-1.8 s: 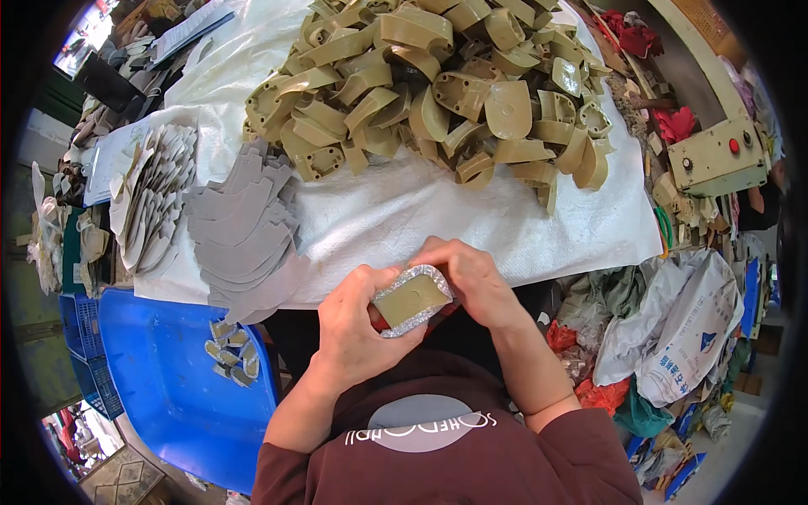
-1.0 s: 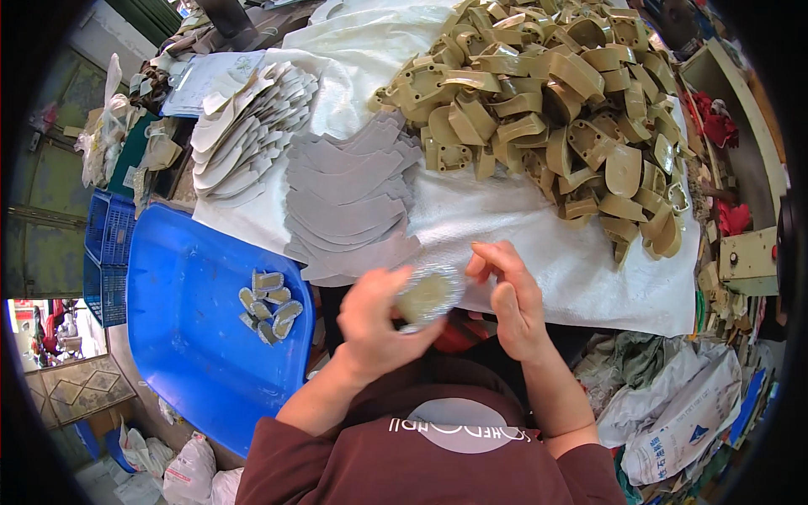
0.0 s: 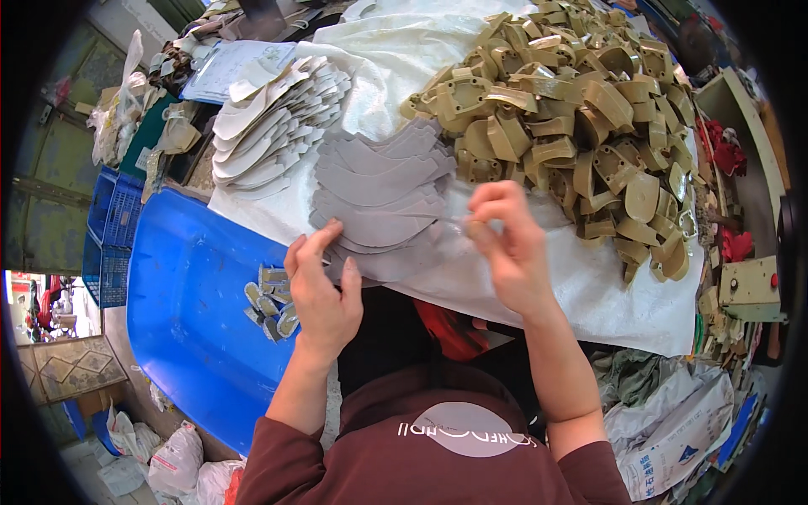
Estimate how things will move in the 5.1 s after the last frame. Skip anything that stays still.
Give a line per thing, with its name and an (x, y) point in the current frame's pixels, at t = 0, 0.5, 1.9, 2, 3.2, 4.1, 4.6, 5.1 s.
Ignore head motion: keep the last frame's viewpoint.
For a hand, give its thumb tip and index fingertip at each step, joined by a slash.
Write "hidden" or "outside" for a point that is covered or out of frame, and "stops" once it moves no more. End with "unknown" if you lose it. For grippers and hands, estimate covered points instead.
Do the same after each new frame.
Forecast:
curved gray fabric strip with glitter face: (410, 223) (479, 272) (501, 279) (503, 279) (517, 272) (504, 290) (535, 294) (515, 288)
tan plastic shoe heel: hidden hidden (538, 316) (538, 318) (516, 286) (513, 309) (513, 323) (513, 302)
left hand: (346, 263)/(332, 230) (470, 258)/(501, 244) (493, 283)/(520, 268) (498, 286)/(525, 269) (493, 295)/(505, 276) (507, 317)/(510, 312) (507, 337)/(513, 334) (513, 323)/(516, 320)
right hand: (464, 233)/(473, 228) (603, 259)/(627, 235) (532, 311)/(561, 308) (533, 308)/(560, 307) (525, 303)/(529, 282) (510, 322)/(523, 291) (564, 294)/(536, 287) (544, 314)/(519, 297)

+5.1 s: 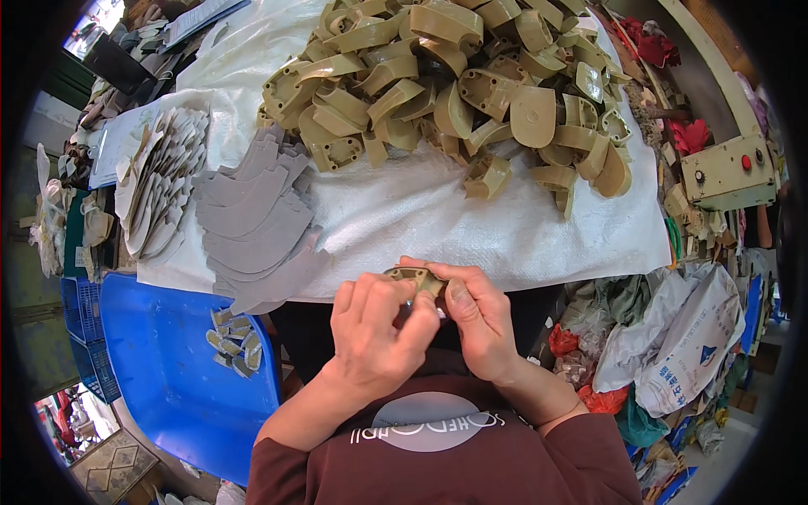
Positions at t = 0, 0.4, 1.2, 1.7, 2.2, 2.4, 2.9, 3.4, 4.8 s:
curved gray fabric strip with glitter face: (412, 268) (430, 282) (419, 285) (412, 287) (413, 308) (405, 282) (404, 272) (417, 275) (220, 328)
tan plastic shoe heel: (414, 283) (432, 304) (440, 305) (432, 293) (433, 324) (414, 304) (407, 281) (416, 298) (222, 337)
left hand: (424, 304)/(420, 303) (422, 315)/(419, 324) (437, 300)/(423, 292) (402, 322)/(409, 252) (397, 318)/(411, 239) (381, 300)/(382, 233) (438, 331)/(378, 228) (402, 314)/(402, 270) (226, 339)/(197, 335)
right hand: (452, 287)/(423, 274) (445, 308)/(427, 259) (434, 284)/(447, 282) (435, 315)/(443, 248) (418, 294)/(404, 294) (413, 303)/(396, 266) (412, 299)/(419, 237) (437, 261)/(422, 269) (330, 266)/(314, 258)

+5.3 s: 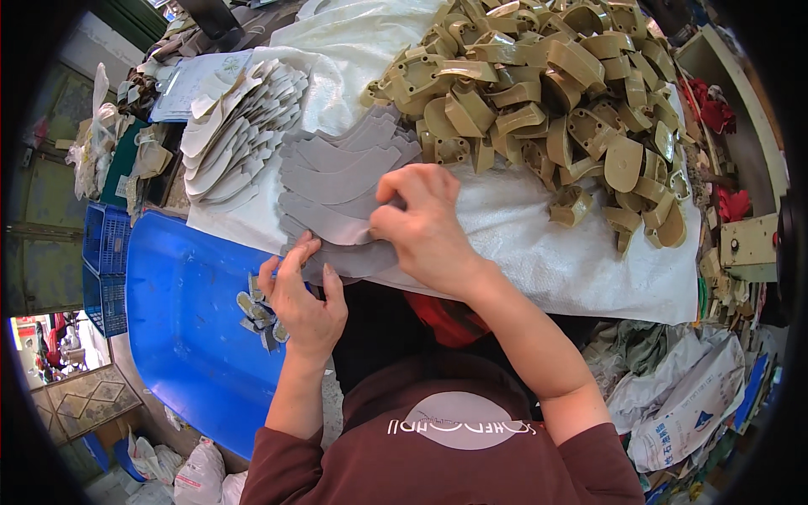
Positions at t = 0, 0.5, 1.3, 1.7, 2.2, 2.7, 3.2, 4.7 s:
curved gray fabric strip with glitter face: (335, 223) (460, 262) (533, 183) (536, 196) (555, 163) (484, 188) (493, 269) (506, 259)
tan plastic shoe heel: (571, 206) (571, 206) (572, 243) (578, 238) (591, 260) (562, 244) (540, 307) (513, 272)
left hand: (324, 269)/(307, 241) (439, 256)/(476, 240) (536, 182)/(551, 173) (512, 220)/(541, 183) (535, 209)/(550, 188) (494, 194)/(516, 174) (470, 274)/(506, 255) (491, 288)/(504, 263)
right hand: (386, 230)/(385, 229) (527, 266)/(552, 241) (543, 275)/(588, 227) (575, 264)/(593, 214) (572, 268)/(600, 242) (548, 257)/(565, 233) (528, 296)/(562, 294) (514, 290)/(520, 269)

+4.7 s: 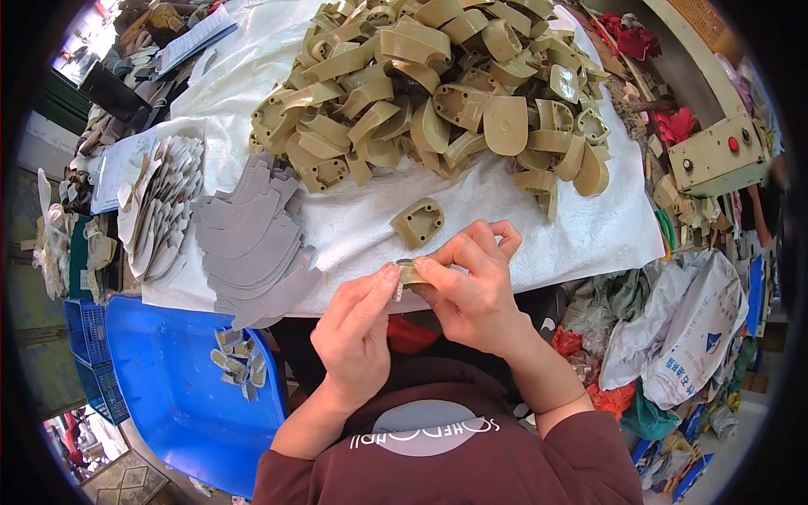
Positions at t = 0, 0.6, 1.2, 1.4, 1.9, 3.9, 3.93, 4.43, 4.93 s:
curved gray fabric strip with glitter face: (403, 264) (396, 290) (437, 288) (435, 293) (436, 299) (409, 292) (407, 303) (391, 283) (403, 287)
tan plastic shoe heel: (409, 275) (409, 306) (414, 323) (420, 308) (405, 301) (418, 322) (422, 325) (404, 306) (407, 291)
left hand: (397, 296)/(396, 269) (414, 313)/(402, 314) (410, 341)/(405, 342) (414, 328)/(414, 326) (404, 317)/(396, 316) (371, 322)/(403, 246) (375, 324)/(403, 246) (382, 293)/(367, 242) (429, 335)/(377, 237)
right hand: (427, 290)/(418, 270) (423, 313)/(415, 299) (472, 274)/(442, 273) (467, 287)/(438, 286) (446, 294)/(422, 275) (415, 298)/(406, 274) (414, 298)/(405, 282) (424, 316)/(398, 269) (404, 311)/(407, 258)

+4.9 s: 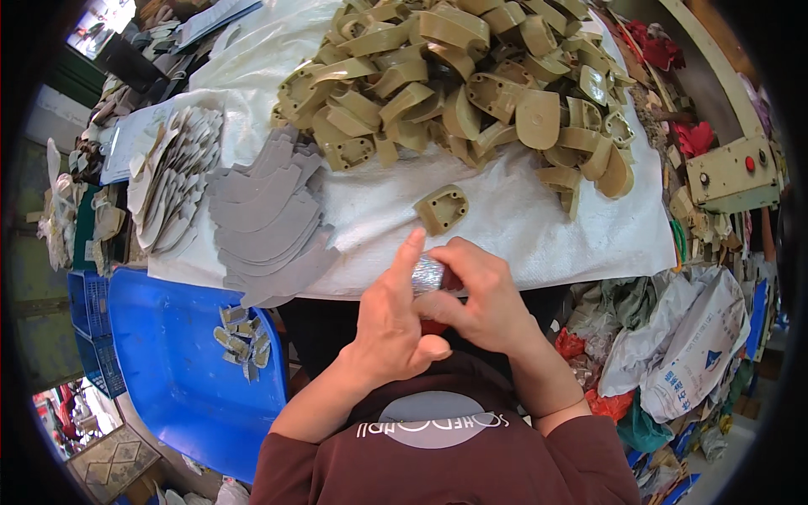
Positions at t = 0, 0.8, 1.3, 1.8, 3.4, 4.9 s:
curved gray fabric strip with glitter face: (427, 273) (451, 270) (440, 254) (228, 313) hidden hidden
tan plastic shoe heel: (431, 278) (427, 292) (430, 283) (229, 332) hidden hidden
tan plastic shoe heel: (441, 210) (441, 210) (441, 210) (441, 210) (499, 208) (428, 268)
curved gray fabric strip with glitter face: hidden hidden hidden hidden (371, 243) (408, 249)
left hand: (451, 323)/(404, 219) (435, 305)/(415, 269) (434, 292)/(407, 264) (245, 332)/(214, 325) (356, 258)/(373, 217) (371, 264)/(387, 249)
right hand: (424, 298)/(430, 245) (457, 256)/(435, 257) (442, 272)/(430, 239) (345, 277)/(327, 263) (512, 228)/(513, 188) (439, 280)/(439, 268)

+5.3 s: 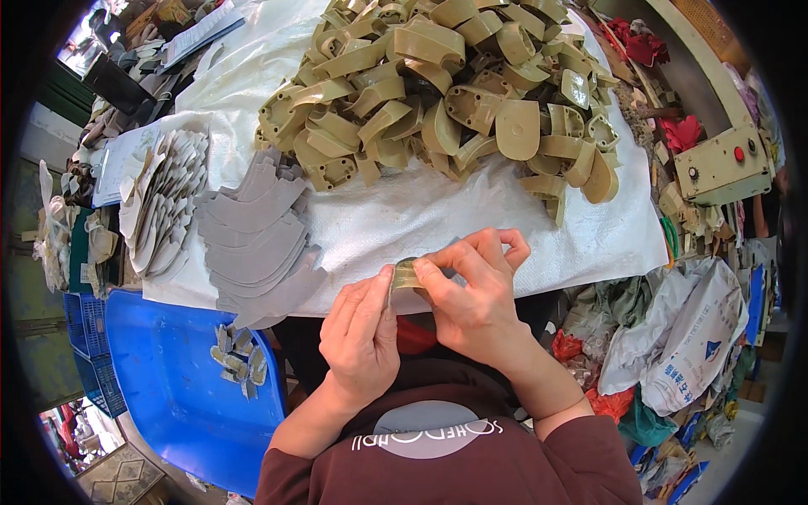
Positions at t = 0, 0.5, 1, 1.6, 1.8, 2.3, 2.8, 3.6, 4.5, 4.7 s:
tan plastic shoe heel: (408, 275) (425, 307) (382, 288) (422, 309) (418, 296) (426, 315) (419, 299) (437, 291) (411, 312) (406, 303)
curved gray fabric strip with glitter face: (403, 261) (408, 306) (390, 259) (434, 293) (414, 280) (420, 324) (398, 294) (420, 290) (400, 289) (392, 282)
left hand: (391, 295)/(392, 272) (417, 302)/(402, 304) (386, 309)/(380, 305) (414, 332)/(417, 324) (422, 323)/(422, 310) (416, 323)/(408, 333) (416, 301)/(405, 290) (429, 349)/(424, 299) (383, 299)/(381, 245) (385, 293)/(373, 243)
right hand: (430, 296)/(417, 272) (423, 324)/(414, 298) (408, 336)/(411, 293) (471, 291)/(441, 292) (456, 301)/(425, 285) (432, 318)/(418, 267) (426, 293)/(431, 274) (439, 320)/(441, 241) (417, 315)/(394, 279) (428, 313)/(400, 264)

